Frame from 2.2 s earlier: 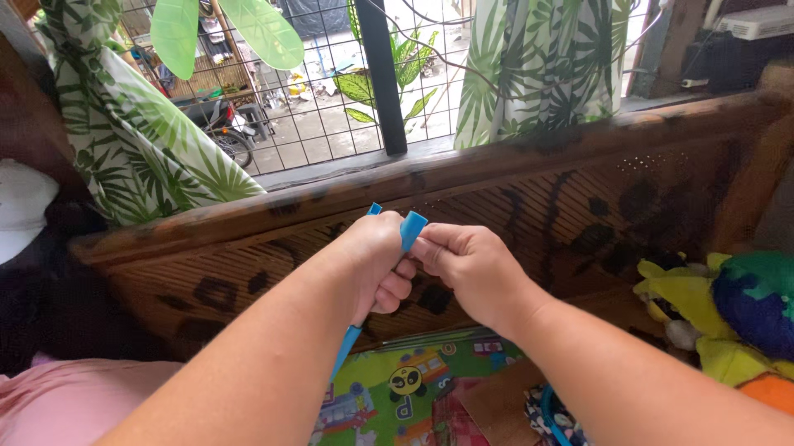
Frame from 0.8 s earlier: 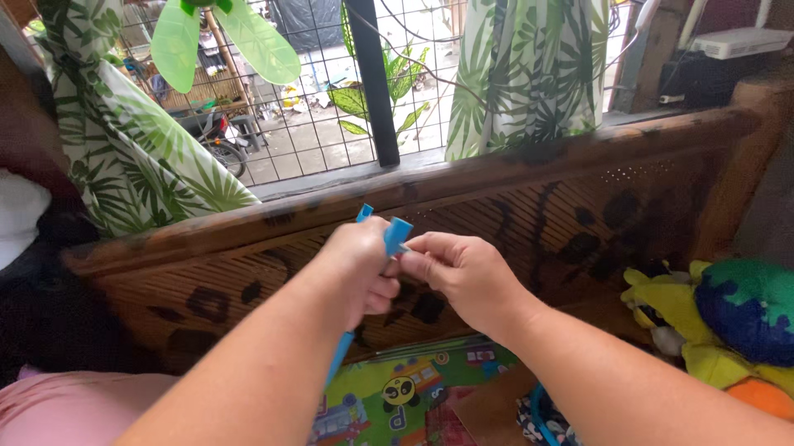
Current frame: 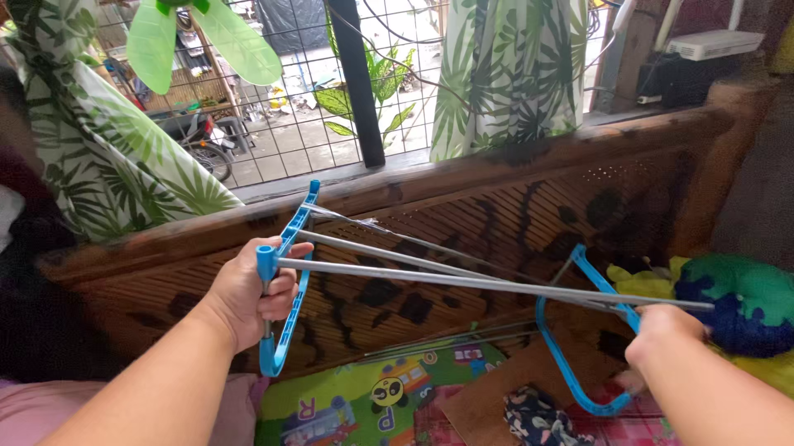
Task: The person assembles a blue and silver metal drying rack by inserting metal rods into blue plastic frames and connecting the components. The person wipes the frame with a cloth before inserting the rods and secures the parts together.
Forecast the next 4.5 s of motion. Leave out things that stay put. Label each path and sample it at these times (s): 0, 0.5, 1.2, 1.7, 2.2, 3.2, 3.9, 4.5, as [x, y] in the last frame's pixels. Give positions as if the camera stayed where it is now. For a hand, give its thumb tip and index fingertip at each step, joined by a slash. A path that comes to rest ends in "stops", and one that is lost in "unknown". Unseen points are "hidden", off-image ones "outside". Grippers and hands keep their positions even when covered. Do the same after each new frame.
blue and silver rack frame: [440, 275] [487, 263] [526, 222] [440, 220] [469, 226] [492, 222] [497, 221] [516, 215]
left hand: [277, 235]/[308, 249] [283, 248]/[310, 259] [475, 316]/[467, 214] [414, 280]/[425, 231] [404, 291]/[439, 242] [487, 240]/[501, 233] [490, 237]/[505, 224] [507, 226]/[519, 231]
right hand: [659, 286]/[690, 311] [648, 259]/[622, 257] [503, 209]/[501, 206] [466, 239]/[460, 237] [547, 150]/[529, 183] [521, 176]/[506, 208] [477, 237]/[480, 218] [513, 216]/[513, 199]

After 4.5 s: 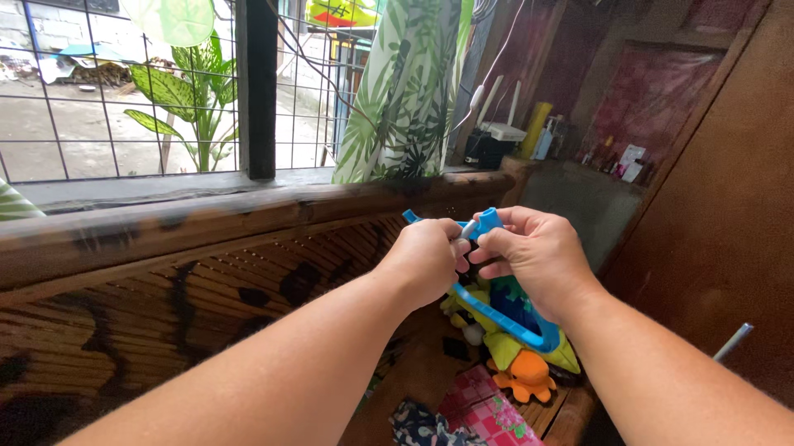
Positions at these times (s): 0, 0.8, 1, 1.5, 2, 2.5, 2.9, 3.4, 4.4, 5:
blue and silver rack frame: [478, 235] [483, 332] [458, 271] [444, 271] [476, 282] [481, 269] [488, 265] [488, 263] [442, 246] [432, 239]
left hand: [467, 244]/[472, 249] [446, 252]/[453, 251] [434, 243]/[439, 237] [428, 237]/[431, 240] [462, 264]/[465, 274] [462, 259]/[468, 266] [473, 265]/[473, 270] [479, 268]/[479, 270] [462, 237]/[470, 259] [448, 228]/[455, 246]
right hand: [485, 235]/[476, 222] [493, 238]/[506, 249] [500, 294]/[515, 257] [483, 281]/[503, 237] [475, 246]/[466, 242] [490, 234]/[481, 232] [505, 236]/[498, 234] [506, 235]/[496, 232] [457, 218]/[443, 219] [446, 211]/[433, 212]

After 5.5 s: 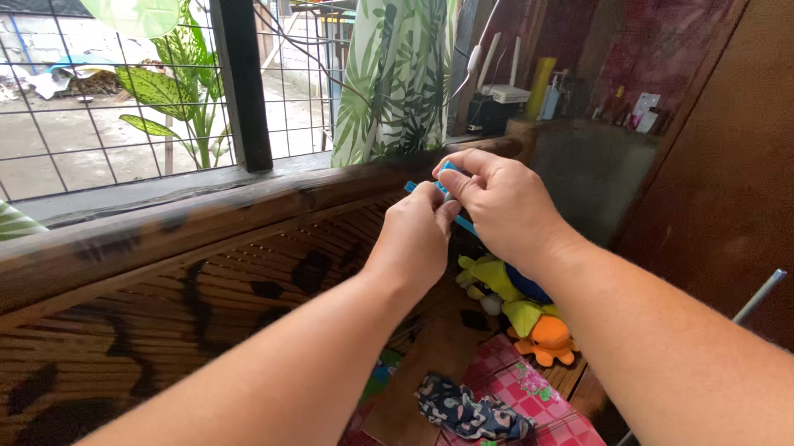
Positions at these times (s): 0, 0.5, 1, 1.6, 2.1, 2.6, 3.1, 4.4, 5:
blue and silver rack frame: [449, 204] [445, 165] [461, 164] [445, 155] [466, 166] [472, 159] [454, 162] [457, 196] [439, 238]
left hand: [456, 198]/[451, 206] [466, 180]/[464, 208] [463, 190]/[465, 193] [463, 175]/[459, 207] [476, 189]/[477, 188] [482, 187]/[486, 198] [477, 184]/[486, 198] [499, 248]/[499, 240] [434, 176]/[406, 160]
right hand: [440, 174]/[433, 175] [467, 161]/[458, 163] [457, 162]/[459, 159] [462, 168]/[460, 165] [468, 158]/[469, 159] [468, 166]/[470, 164] [466, 162]/[465, 165] [493, 208]/[484, 201] [526, 195]/[506, 160]

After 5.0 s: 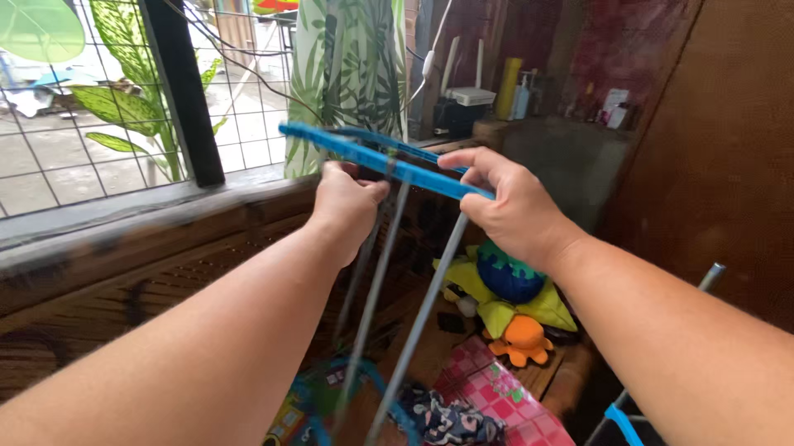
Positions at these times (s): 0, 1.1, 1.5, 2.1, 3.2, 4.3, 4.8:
blue and silver rack frame: [391, 248] [407, 296] [413, 294] [416, 289] [353, 296] [384, 287] [394, 211]
left hand: [385, 185]/[357, 171] [407, 203]/[379, 222] [405, 198]/[383, 214] [333, 188]/[331, 229] [294, 164]/[292, 218] [296, 229]/[286, 258] [322, 200]/[322, 242]
right hand: [467, 201]/[447, 167] [423, 205]/[411, 214] [429, 190]/[418, 206] [369, 176]/[369, 196] [312, 180]/[301, 188] [372, 157]/[371, 158] [345, 183]/[343, 204]

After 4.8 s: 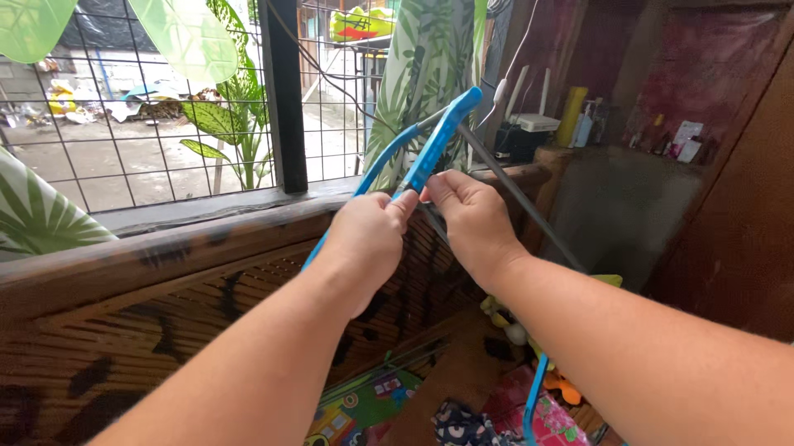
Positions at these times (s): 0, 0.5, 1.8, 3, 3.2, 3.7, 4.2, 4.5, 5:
blue and silver rack frame: [478, 211] [517, 237] [495, 280] [457, 263] [478, 292] [513, 287] [514, 230] [510, 278] [446, 341]
left hand: [413, 194]/[407, 234] [394, 189]/[395, 231] [431, 222]/[422, 263] [427, 201]/[428, 235] [425, 210]/[427, 247] [389, 197]/[399, 207] [400, 253]/[384, 238] [410, 252]/[409, 262] [391, 276]/[386, 294]
right hand: [431, 181]/[426, 203] [410, 186]/[409, 193] [468, 187]/[452, 190] [417, 234]/[415, 236] [443, 203]/[433, 221] [482, 204]/[488, 212] [490, 208]/[497, 213] [443, 311]/[451, 306] [437, 434]/[422, 413]

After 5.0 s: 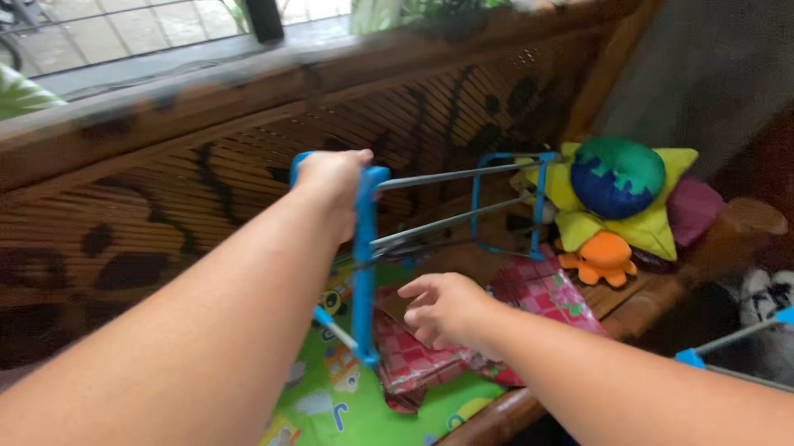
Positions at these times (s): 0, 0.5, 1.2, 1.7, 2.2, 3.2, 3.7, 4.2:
blue and silver rack frame: [447, 223] [413, 281] [427, 285] [427, 285] [427, 285] [427, 285] [412, 274] [412, 238]
silver metal rod: hidden hidden hidden [381, 218] [382, 223] [372, 235] [423, 224] [563, 213]
left hand: [371, 150]/[369, 171] [280, 295]/[271, 300] [315, 225]/[308, 232] [355, 262]/[343, 259] [362, 275]/[351, 264] [304, 234]/[310, 225] [293, 298]/[294, 314] [321, 166]/[329, 187]
right hand: [413, 317]/[404, 295] [457, 240]/[449, 234] [413, 208]/[408, 207] [400, 241]/[397, 240] [404, 247]/[400, 248] [378, 233]/[374, 240] [438, 212]/[436, 211] [526, 197]/[526, 179]

